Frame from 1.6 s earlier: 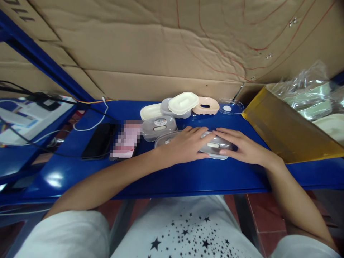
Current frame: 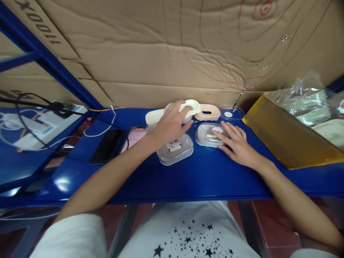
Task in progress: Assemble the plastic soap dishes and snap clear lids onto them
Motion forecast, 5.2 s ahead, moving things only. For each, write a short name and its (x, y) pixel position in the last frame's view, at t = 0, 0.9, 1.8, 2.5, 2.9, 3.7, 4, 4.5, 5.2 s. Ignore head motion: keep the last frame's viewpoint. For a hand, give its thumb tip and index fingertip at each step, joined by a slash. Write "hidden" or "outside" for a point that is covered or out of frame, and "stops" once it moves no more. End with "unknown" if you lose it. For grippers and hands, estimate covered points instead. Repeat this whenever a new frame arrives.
cream soap dish base: (188, 108) (214, 128) (209, 169) (208, 174) (209, 182) hidden hidden hidden hidden
peach slotted soap tray: (207, 112) (207, 112) hidden (216, 150) (210, 166) (209, 171) (210, 172) (210, 172) (211, 170)
clear lid with sticker: (232, 113) (232, 113) (232, 113) (232, 113) (232, 113) (232, 113) (229, 122) (221, 172) (215, 168)
left hand: (191, 121)/(192, 110) (203, 139)/(204, 131) (199, 184)/(194, 173) (193, 184)/(188, 179) (193, 178)/(195, 172) (196, 184)/(199, 172) (196, 184)/(199, 173) (197, 183)/(206, 165) (196, 182)/(195, 175)
right hand: (220, 146)/(212, 131) (225, 148)/(226, 129) unknown

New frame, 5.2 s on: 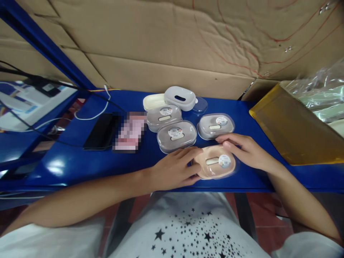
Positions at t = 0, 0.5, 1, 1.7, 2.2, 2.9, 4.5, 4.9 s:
peach slotted soap tray: (214, 162) (207, 154) (211, 154) (207, 153) (211, 156) (252, 138) stops
clear lid with sticker: (218, 161) (217, 162) (211, 151) (208, 149) (212, 153) (254, 135) stops
cream soap dish base: (154, 102) (154, 102) (154, 102) (154, 102) (154, 102) (154, 102) hidden (213, 184)
grey slotted soap tray: (180, 97) (180, 97) (180, 97) (180, 97) (180, 97) (180, 96) (212, 111) (225, 128)
clear lid with sticker: (199, 105) (199, 105) (199, 105) (199, 105) (199, 105) (199, 101) (215, 123) (213, 131)
left hand: (198, 173)/(197, 166) (195, 167)/(211, 158) (196, 167)/(205, 149) (195, 165)/(203, 148) (199, 169)/(209, 155) (197, 175)/(201, 169) unknown
right hand: (224, 144)/(216, 139) (216, 152)/(208, 139) (220, 170)/(208, 141) (215, 166)/(204, 147) (220, 172)/(210, 157) (194, 110)/(189, 91) (220, 130)/(214, 111) (230, 150)/(227, 127)

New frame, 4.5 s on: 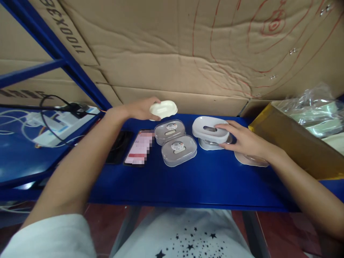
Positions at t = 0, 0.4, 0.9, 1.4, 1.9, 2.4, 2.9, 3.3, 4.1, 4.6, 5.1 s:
cream soap dish base: hidden (217, 201) (193, 180) (210, 179) (209, 179) (202, 169) (189, 184) hidden hidden hidden hidden
grey slotted soap tray: (211, 128) (223, 144) (215, 172) (221, 158) (242, 161) (224, 194) (213, 181) (206, 179) (204, 187) (203, 172) (203, 172)
clear lid with sticker: (215, 138) (214, 146) (212, 158) (211, 172) (211, 167) (212, 154) (212, 154) (212, 154) (216, 155) (202, 168) (201, 168)
right hand: (220, 145)/(214, 128) (231, 164)/(226, 143) (228, 193)/(220, 169) (229, 186)/(227, 160) (244, 188)/(247, 164) (238, 214)/(231, 192) (229, 202)/(220, 182) (217, 201)/(208, 181) (228, 172)/(224, 157) (221, 187)/(212, 173) (218, 190)/(210, 176)

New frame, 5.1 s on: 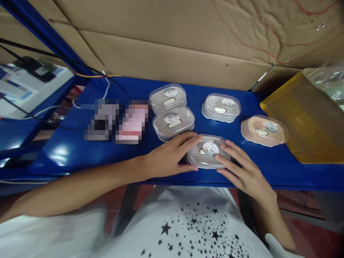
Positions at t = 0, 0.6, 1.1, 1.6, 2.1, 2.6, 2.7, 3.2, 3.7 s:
grey slotted soap tray: (207, 153) (206, 152) (214, 142) (220, 139) (221, 141) stops
clear lid with sticker: (209, 150) (208, 149) (215, 140) (221, 136) (223, 137) (220, 131) (221, 130) (223, 117) (223, 117)
clear lid with sticker: (174, 120) (174, 120) (174, 120) (181, 125) (183, 126) (181, 117) (182, 117) (184, 118) (199, 103)
grey slotted soap tray: (174, 124) (174, 124) (174, 124) (182, 129) (183, 130) (181, 136) (181, 136) (181, 136) (181, 132)
left hand: (197, 170)/(206, 138) (197, 167)/(205, 137) (190, 154)/(202, 137) (183, 139)/(185, 125) (183, 143)/(187, 128) (183, 135)/(182, 117) (183, 132)/(183, 117) (179, 128)/(178, 125) (186, 144)/(182, 138)
right hand: (221, 170)/(215, 157) (220, 168)/(213, 158) (225, 158)/(221, 145) (226, 157)/(227, 142) (225, 158)/(225, 142) (225, 145)/(224, 133) (224, 143)/(221, 130) (225, 134)/(224, 132) (215, 153)/(212, 145)

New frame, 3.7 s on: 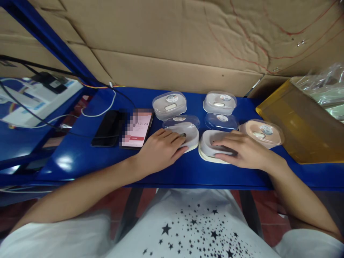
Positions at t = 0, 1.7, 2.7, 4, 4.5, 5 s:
grey slotted soap tray: (219, 145) (229, 118) stops
grey slotted soap tray: (183, 137) (181, 123) (193, 127) stops
clear lid with sticker: (170, 101) (172, 99) hidden hidden hidden (153, 97)
grey slotted soap tray: (170, 105) (170, 105) (170, 105) (185, 102) (186, 92) (188, 100)
cream soap dish base: hidden hidden (166, 120) (180, 111) (172, 110) (172, 110)
left hand: (188, 147)/(184, 142) (171, 111)/(172, 92) unknown
right hand: (215, 156)/(212, 148) (192, 147)/(184, 132) (203, 141)/(198, 134) (203, 142)/(198, 132) (204, 139)/(198, 133) (259, 138)/(256, 118)

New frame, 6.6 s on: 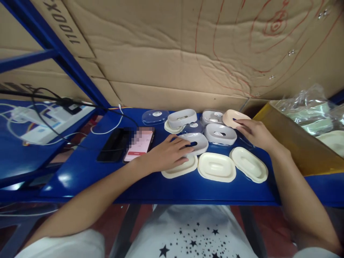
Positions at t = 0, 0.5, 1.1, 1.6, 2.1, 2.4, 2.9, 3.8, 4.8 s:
clear lid with sticker: (192, 127) (192, 127) (192, 127) (192, 127) (192, 127) (192, 127) (196, 142) (192, 139) (186, 146)
grey slotted soap tray: (193, 144) (193, 144) (194, 145) (187, 152) (188, 156) (187, 161) (178, 170) (186, 151) (186, 150)
cream soap dish base: (180, 166) (180, 166) (185, 161) hidden hidden hidden hidden (186, 162) hidden
left hand: (188, 158)/(194, 151) (184, 145)/(178, 141) (181, 172)/(189, 138) (187, 169)/(188, 139) (184, 172)/(190, 149) (182, 177)/(188, 151) (169, 188)/(186, 155) (184, 166)/(180, 134) (184, 162)/(186, 137)
right hand: (238, 127)/(234, 123) (233, 137)/(226, 130) (207, 156)/(199, 149) (194, 163)/(187, 161) (193, 169)/(183, 165) (209, 148)/(193, 140) (194, 155)/(191, 142) (200, 152)/(194, 137) (201, 156)/(185, 149)

